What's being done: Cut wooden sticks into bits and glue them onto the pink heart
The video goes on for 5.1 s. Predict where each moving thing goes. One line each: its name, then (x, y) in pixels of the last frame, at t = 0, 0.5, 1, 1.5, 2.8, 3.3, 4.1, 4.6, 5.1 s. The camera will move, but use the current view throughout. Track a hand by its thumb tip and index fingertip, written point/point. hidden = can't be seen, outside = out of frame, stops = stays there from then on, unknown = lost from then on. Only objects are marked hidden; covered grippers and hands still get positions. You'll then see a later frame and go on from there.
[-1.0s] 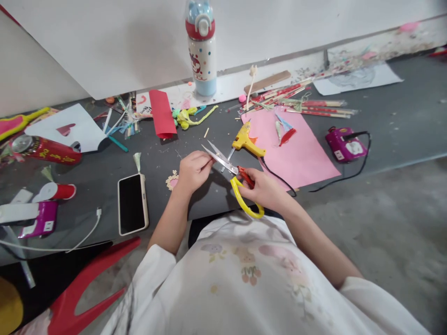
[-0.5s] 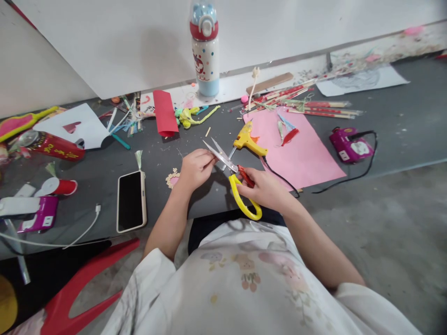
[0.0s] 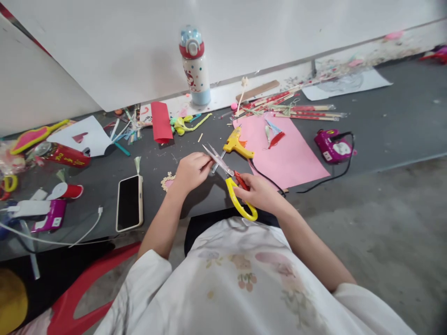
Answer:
yellow and red scissors: (233, 178) (275, 178) (297, 180) (289, 184) (215, 156) (213, 161) stops
thin wooden stick: (214, 162) (253, 160) (276, 162) (269, 169) (196, 143) (193, 146) (195, 150) (192, 146) (193, 146)
left hand: (212, 162)/(212, 165) (255, 164)/(249, 164) (279, 168)/(269, 168) (272, 173)/(265, 172) (193, 145)/(197, 148) (191, 147)/(194, 152) (193, 150)/(194, 158) stops
right hand: (232, 189)/(240, 189) (281, 191)/(281, 192) (307, 193)/(301, 191) (297, 200)/(285, 194) (214, 170)/(220, 167) (212, 174)/(220, 174) stops

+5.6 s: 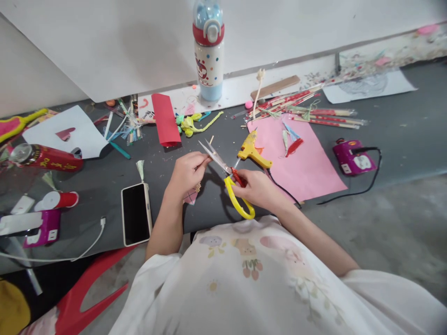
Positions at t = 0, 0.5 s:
thin wooden stick: (210, 157) (216, 164)

